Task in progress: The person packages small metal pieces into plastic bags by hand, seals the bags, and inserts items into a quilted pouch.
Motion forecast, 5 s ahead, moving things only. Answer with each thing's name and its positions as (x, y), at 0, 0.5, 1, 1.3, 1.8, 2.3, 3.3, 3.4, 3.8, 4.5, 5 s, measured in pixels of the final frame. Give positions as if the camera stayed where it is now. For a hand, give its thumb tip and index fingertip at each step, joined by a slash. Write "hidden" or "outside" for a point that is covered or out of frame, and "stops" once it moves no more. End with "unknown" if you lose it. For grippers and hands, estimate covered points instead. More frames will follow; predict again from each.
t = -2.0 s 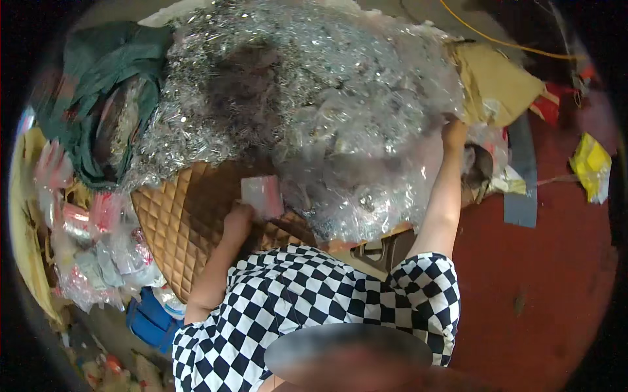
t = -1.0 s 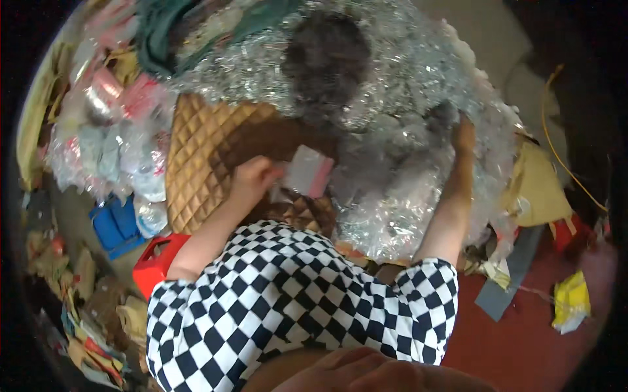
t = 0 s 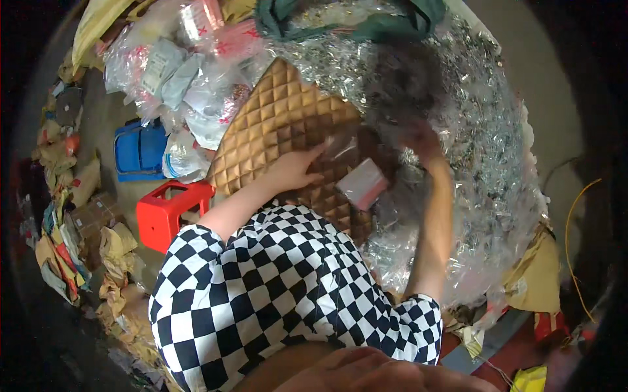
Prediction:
small clear zip bag: (339, 149) (289, 166) (301, 145) (301, 142) (308, 99) (302, 140) (333, 205) (331, 225) (321, 227) hidden hidden
handful of clear packets of metal parts: (412, 132) (308, 79) (349, 75) (380, 19) (390, 94) (368, 161) (336, 224) (330, 231) (320, 228) hidden hidden
left hand: (317, 168)/(332, 145) (275, 162)/(278, 160) (289, 139)/(292, 137) (292, 134)/(295, 132) (291, 109)/(300, 94) (286, 141)/(295, 137) (313, 205)/(326, 208) (313, 224)/(327, 219) (310, 236)/(333, 217) (343, 202)/(363, 187) (328, 191)/(329, 190)
right hand: (406, 142)/(409, 127) (305, 90)/(313, 75) (347, 64)/(352, 61) (376, 7)/(384, 6) (381, 89)/(385, 90) (369, 150)/(377, 138) (335, 206)/(344, 191) (333, 206)/(331, 203) (318, 259)/(328, 232) (473, 268)/(475, 264) (483, 191)/(493, 183)

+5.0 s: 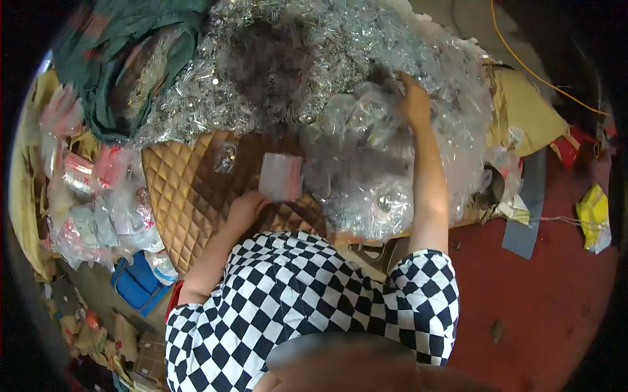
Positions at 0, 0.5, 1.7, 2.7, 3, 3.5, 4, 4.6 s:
small clear packet of metal parts: (226, 157) (226, 157) (226, 157) (182, 149) (190, 181) (226, 233) hidden hidden
small clear zip bag: hidden (261, 187) (253, 214) (208, 208) (211, 187) (240, 220) (268, 236) (290, 224)
handful of clear packets of metal parts: hidden hidden (258, 136) (193, 136) (213, 171) (243, 220) (268, 237) (289, 227)
left hand: (261, 206)/(262, 204) (253, 193)/(252, 190) (241, 213)/(241, 198) (196, 202)/(196, 198) (211, 201)/(213, 194) (241, 241)/(247, 238) (261, 252)/(272, 251) (274, 233)/(289, 233)
right hand: (397, 89)/(401, 75) (383, 65)/(388, 65) (260, 150)/(256, 124) (205, 140)/(201, 132) (221, 179)/(220, 172) (244, 236)/(234, 219) (272, 243)/(269, 231) (300, 243)/(298, 234)

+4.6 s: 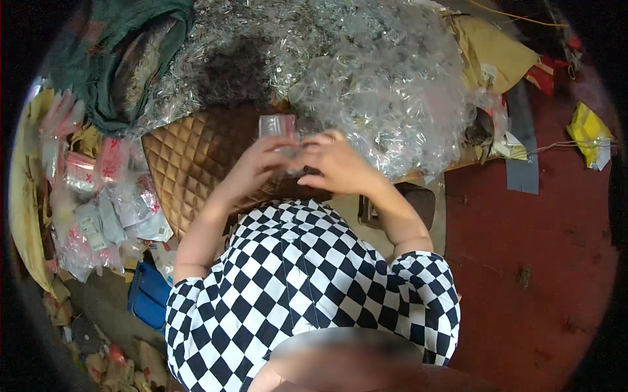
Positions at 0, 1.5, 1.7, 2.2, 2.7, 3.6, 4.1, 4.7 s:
small clear zip bag: hidden (260, 149) (254, 150) (193, 147) (200, 161) (227, 152) (252, 183) (362, 117)
handful of clear packets of metal parts: hidden (284, 81) (267, 88) (259, 92) (187, 38) (243, 142) (252, 183) (361, 119)
left hand: (279, 172)/(293, 165) (257, 144)/(258, 139) (253, 157)/(247, 156) (195, 171)/(192, 167) (193, 172)/(194, 168) (216, 172)/(222, 159) (250, 203)/(261, 195) (277, 159)/(276, 137)
right hand: (306, 173)/(302, 166) (291, 84)/(277, 73) (273, 86)/(258, 79) (256, 77)/(252, 72) (180, 44)/(180, 33) (252, 146)/(249, 138) (258, 192)/(245, 178) (393, 115)/(386, 107)

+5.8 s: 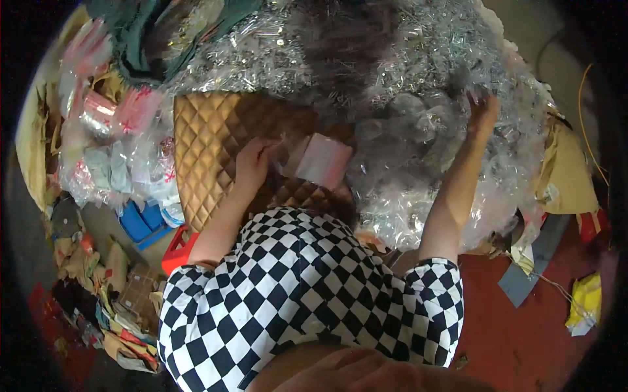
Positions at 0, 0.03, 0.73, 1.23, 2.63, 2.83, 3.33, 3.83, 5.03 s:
small clear zip bag: (289, 155) (282, 159) (225, 169) (245, 166) (264, 204) (284, 227) hidden hidden hidden
handful of clear packets of metal parts: hidden hidden (345, 101) (325, 93) (265, 207) (284, 228) hidden hidden hidden
small clear zip bag: hidden hidden hidden hidden hidden hidden hidden (311, 164) (212, 139)
left hand: (276, 149)/(278, 144) (274, 151)/(275, 147) (222, 177)/(217, 177) (238, 165)/(241, 154) (261, 211)/(270, 213) (267, 221)/(279, 226) (324, 187)/(334, 170) (301, 180)/(301, 178) (214, 160)/(208, 159)
right hand: (487, 99)/(485, 99) (490, 102)/(488, 101) (339, 117)/(342, 107) (317, 87)/(332, 61) (270, 212)/(256, 195) (282, 239)/(275, 223) (474, 210)/(476, 203) (477, 96)/(486, 91) (370, 94)/(372, 82)

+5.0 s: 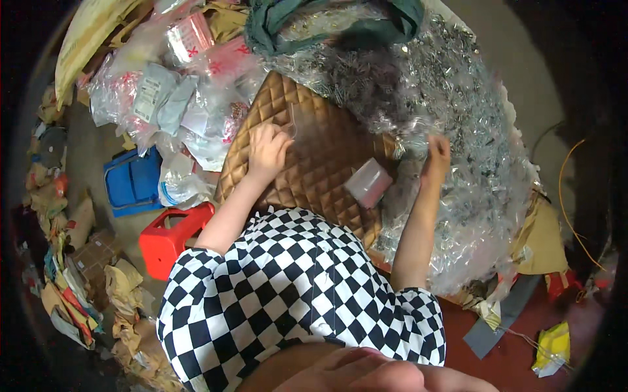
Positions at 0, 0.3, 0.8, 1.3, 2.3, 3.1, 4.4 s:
small clear zip bag: (300, 123) (312, 114) (301, 125) (334, 152) (341, 223) hidden hidden
handful of clear packets of metal parts: (417, 140) (374, 109) (378, 42) (352, 165) (341, 223) hidden hidden
left hand: (292, 142)/(288, 138) (297, 136)/(302, 112) (291, 130)/(295, 126) (321, 162)/(331, 161) (324, 228)/(335, 231) (347, 193)/(348, 191) (323, 178)/(316, 173)
right hand: (425, 137)/(428, 130) (370, 96)/(372, 84) (379, 28)/(380, 29) (355, 162)/(353, 155) (340, 247)/(341, 235) (492, 220)/(497, 216) (382, 134)/(380, 132)

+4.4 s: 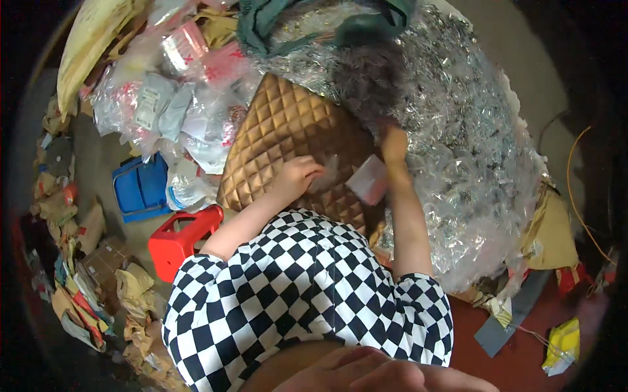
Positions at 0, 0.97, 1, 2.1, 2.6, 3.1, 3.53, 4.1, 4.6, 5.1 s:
small clear zip bag: (325, 171) (300, 124) (302, 127) (285, 163) (277, 167) (294, 161) (321, 201) (373, 226) hidden hidden
handful of clear packets of metal parts: (387, 127) (345, 37) (344, 36) (342, 146) (335, 140) (337, 143) (321, 203) (364, 233) hidden hidden
left hand: (324, 175)/(317, 171) (287, 143)/(288, 121) (287, 143)/(289, 123) (276, 160)/(280, 155) (271, 158)/(276, 152) (285, 159)/(294, 154) (306, 216)/(321, 219) (359, 207)/(370, 208) (352, 203)/(369, 188) (350, 185)/(362, 177)
right hand: (385, 131)/(383, 128) (341, 27)/(341, 21) (344, 29)/(343, 22) (348, 163)/(352, 147) (338, 151)/(341, 137) (336, 150)/(345, 135) (326, 212)/(322, 197) (380, 236)/(379, 231) (502, 239)/(509, 238) (449, 267)/(454, 271)

